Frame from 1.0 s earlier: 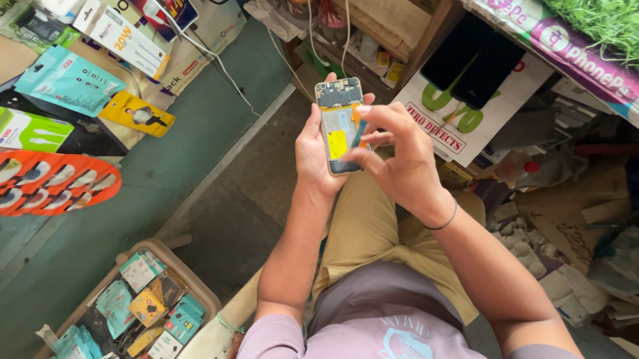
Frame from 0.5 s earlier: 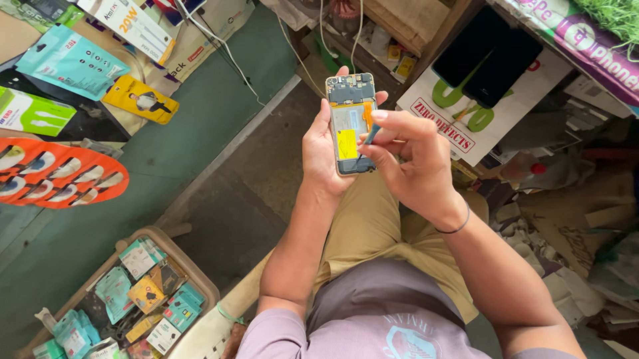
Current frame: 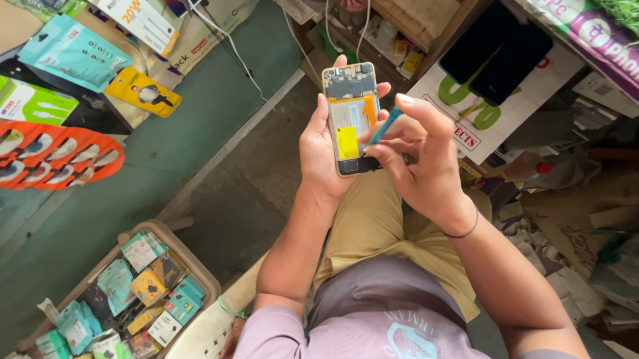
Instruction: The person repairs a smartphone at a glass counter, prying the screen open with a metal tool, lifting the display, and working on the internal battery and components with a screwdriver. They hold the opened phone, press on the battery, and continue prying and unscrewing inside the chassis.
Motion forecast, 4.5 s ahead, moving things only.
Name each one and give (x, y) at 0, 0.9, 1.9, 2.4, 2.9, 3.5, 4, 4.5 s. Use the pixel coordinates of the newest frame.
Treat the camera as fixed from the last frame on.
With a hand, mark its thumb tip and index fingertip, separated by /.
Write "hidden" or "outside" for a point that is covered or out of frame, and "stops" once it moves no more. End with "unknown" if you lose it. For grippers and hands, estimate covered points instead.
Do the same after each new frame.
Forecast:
opened smartphone with exposed battery: (353, 119) (349, 119) (349, 120) (349, 120) (341, 116) stops
teal screwdriver: (382, 130) (419, 168) (426, 173) (406, 185) (372, 162) (374, 146) (371, 140) (365, 140)
left hand: (318, 92)/(342, 59) (304, 95)/(330, 61) (305, 96)/(331, 62) (306, 96)/(330, 63) (302, 92)/(321, 59) stops
right hand: (378, 141)/(407, 98) (399, 171)/(459, 156) (404, 172)/(463, 170) (386, 178)/(435, 187) (375, 167)/(393, 147) (359, 156)/(385, 123) (370, 159)/(390, 128) (351, 150)/(372, 113)

